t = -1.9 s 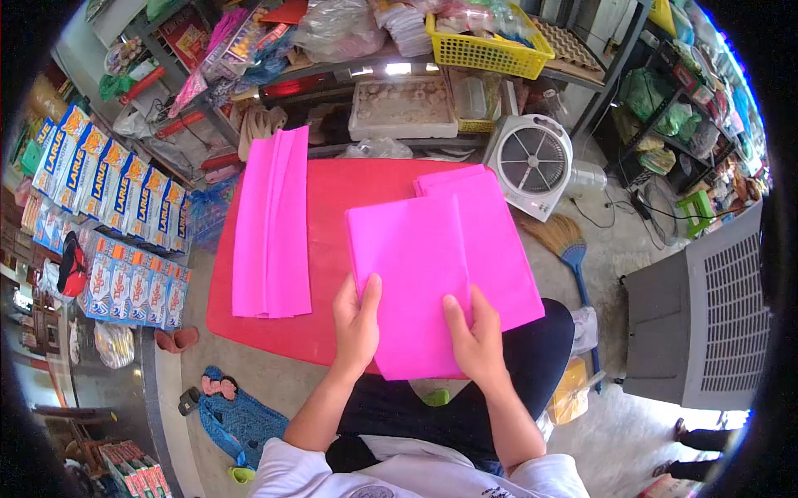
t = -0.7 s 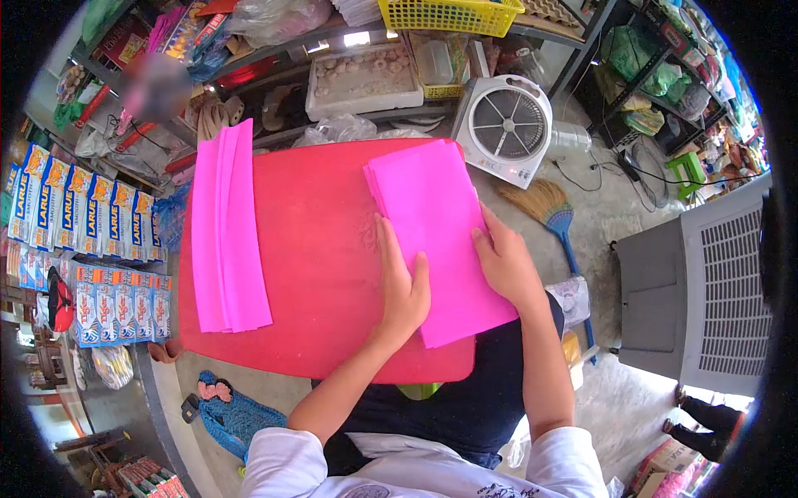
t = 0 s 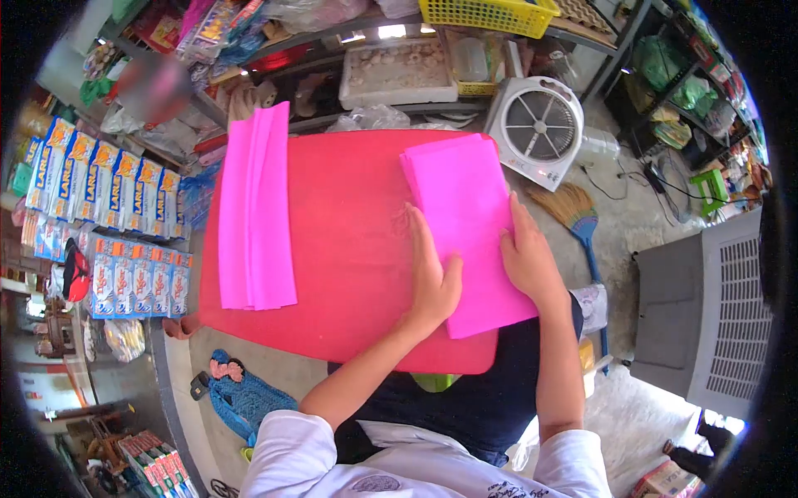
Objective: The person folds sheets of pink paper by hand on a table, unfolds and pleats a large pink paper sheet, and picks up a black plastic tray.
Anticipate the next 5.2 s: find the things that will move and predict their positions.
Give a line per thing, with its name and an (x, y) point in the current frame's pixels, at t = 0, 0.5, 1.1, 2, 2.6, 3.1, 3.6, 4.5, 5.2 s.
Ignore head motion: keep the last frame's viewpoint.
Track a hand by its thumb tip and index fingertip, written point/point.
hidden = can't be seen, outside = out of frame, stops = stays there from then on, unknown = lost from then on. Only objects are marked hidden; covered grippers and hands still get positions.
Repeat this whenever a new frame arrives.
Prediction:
large creased pink paper sheet: (254, 212) (254, 212) (252, 205) (252, 203) (253, 204) (263, 200) (280, 203) (281, 209) (284, 209)
left hand: (453, 252)/(414, 209) (257, 263)/(234, 248) (239, 266)/(231, 253) (245, 257)/(237, 258) (239, 253)/(234, 255) (286, 240)/(280, 240) (336, 263)/(311, 233) (337, 309)/(324, 273) (333, 300)/(324, 269)
right hand: (509, 234)/(515, 194) (512, 222)/(538, 176) (509, 227)/(533, 180) (509, 228)/(525, 186) (510, 229)/(527, 187) (507, 229)/(523, 188) (506, 230)/(520, 189) stops

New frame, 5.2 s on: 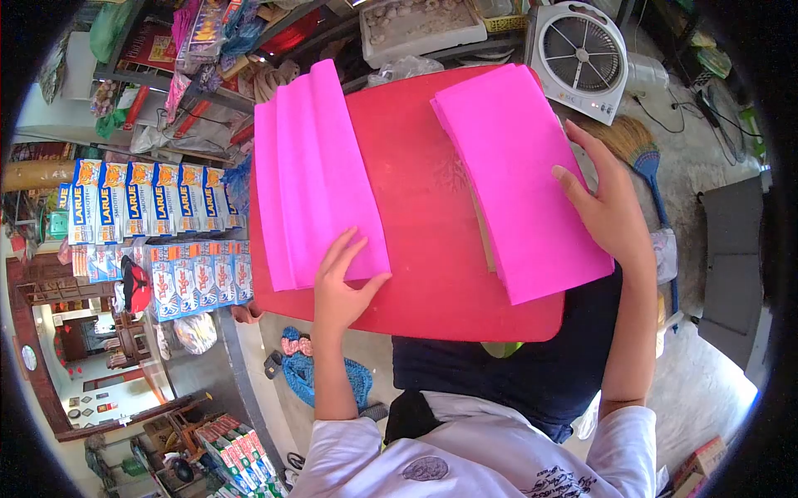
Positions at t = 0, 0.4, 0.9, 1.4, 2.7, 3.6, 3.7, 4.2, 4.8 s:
large creased pink paper sheet: (317, 182) (316, 183) (316, 182) (281, 194) (226, 202) (188, 206) (185, 205) (174, 208) (161, 210)
left hand: (380, 271)/(366, 238) (373, 266)/(364, 241) (356, 254)/(350, 240) (242, 259)/(249, 252) (103, 275)/(106, 271) (60, 260)/(62, 252) (52, 262)/(55, 254) (27, 268)/(30, 264) unknown

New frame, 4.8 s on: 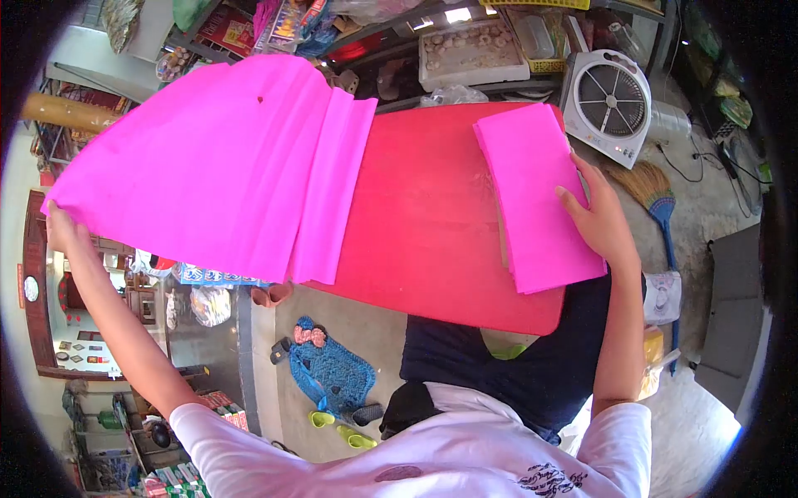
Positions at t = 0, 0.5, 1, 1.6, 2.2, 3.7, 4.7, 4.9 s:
large creased pink paper sheet: (224, 172) (175, 239) (396, 293) (454, 231) (443, 243) (431, 232) (465, 188) (472, 185)
right hand: (565, 191)/(574, 154) (568, 194)/(579, 159) (573, 200)/(583, 164) (578, 181)/(578, 197) (517, 244)/(528, 204) (491, 245)/(480, 226) (582, 115)/(575, 99) (592, 110)/(585, 97)

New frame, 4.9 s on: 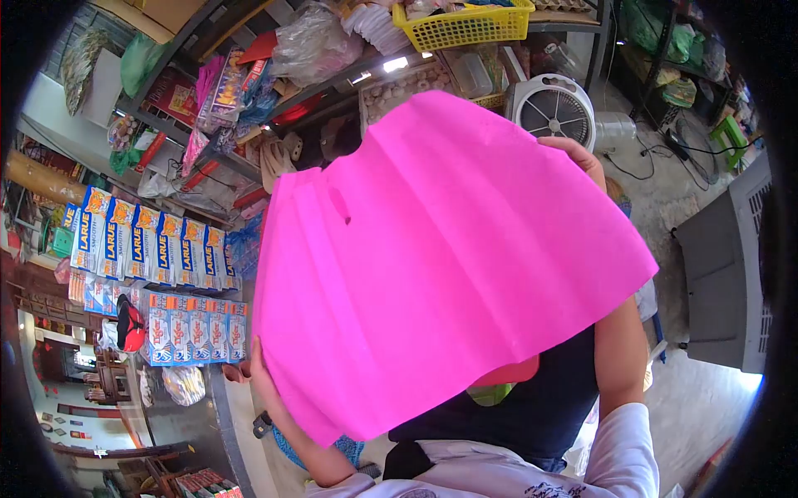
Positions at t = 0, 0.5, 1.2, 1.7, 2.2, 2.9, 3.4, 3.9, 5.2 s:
large creased pink paper sheet: (430, 261) (359, 295) (358, 98) (394, 93) (378, 318) (334, 308) (343, 311) (334, 313) (353, 300)
left hand: (268, 354)/(264, 334) (135, 268)/(144, 242) (154, 107)/(154, 110) (141, 144)/(141, 132) (182, 348)/(189, 334) (353, 410)/(352, 393) (371, 409)/(368, 397) (366, 412)/(368, 406) (363, 404)/(363, 391)
right hand: (545, 157)/(536, 144) (487, 199)/(483, 196) (549, 160)/(537, 150) (563, 154)/(556, 140) (546, 166)/(534, 155) (472, 85)/(466, 83) (398, 346)/(393, 330) (403, 251)/(402, 235) (387, 243)/(391, 234)

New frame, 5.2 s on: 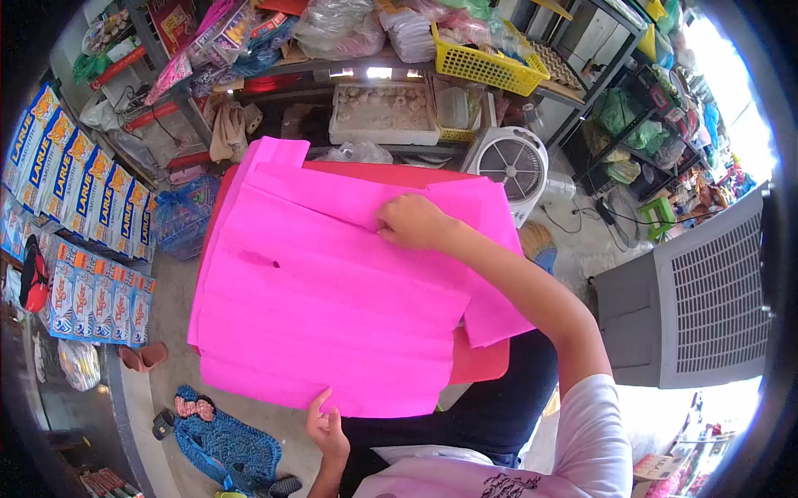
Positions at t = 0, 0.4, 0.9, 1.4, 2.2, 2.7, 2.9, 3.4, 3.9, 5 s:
large creased pink paper sheet: (337, 289) (336, 288) (336, 290) (332, 290) (336, 273) (341, 272) (342, 271) (344, 247) (340, 251) (362, 257)
left hand: (334, 408)/(328, 393) (336, 408)/(330, 393) (337, 406)/(330, 391) (337, 405)/(331, 391) (344, 410)/(337, 395) (366, 412)/(358, 392) (364, 412)/(357, 393) (368, 413)/(360, 390) (337, 433)/(322, 419) (424, 393)/(408, 360)
right hand: (386, 234)/(390, 227) (391, 188)/(400, 181) (377, 228)/(381, 216) (366, 220)/(374, 211) (372, 116)/(375, 106) (429, 160)/(441, 134) (442, 153)/(449, 146) (408, 84)/(415, 75) (399, 91)/(406, 82) (447, 383)/(426, 351)

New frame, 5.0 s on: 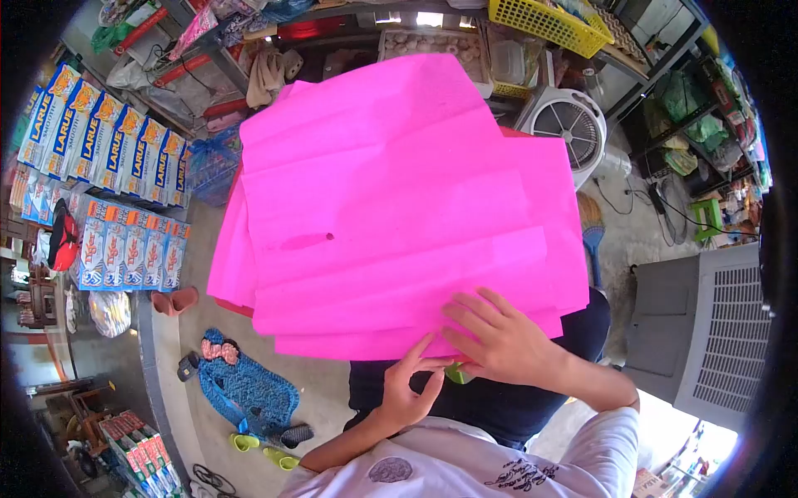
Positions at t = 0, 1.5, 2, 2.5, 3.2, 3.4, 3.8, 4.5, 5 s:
large creased pink paper sheet: (393, 214) (400, 227) (399, 229) (399, 223) (397, 224) (396, 223) (398, 221) (418, 224) (431, 220)
left hand: (441, 371)/(430, 333) (310, 363)/(314, 358) (308, 367)/(315, 357) (311, 360)/(309, 353) (306, 355)/(298, 343) (302, 357)/(298, 344) (382, 368)/(401, 368) (505, 333)/(519, 327) (506, 333)/(522, 331)
right hand: (466, 367)/(449, 329) (551, 327)/(546, 311) (565, 325)/(559, 311) (565, 312)/(569, 307) (558, 293)/(568, 299) (558, 291)/(568, 297) (556, 290)/(566, 293) (556, 292)/(565, 288) (560, 292)/(568, 287)

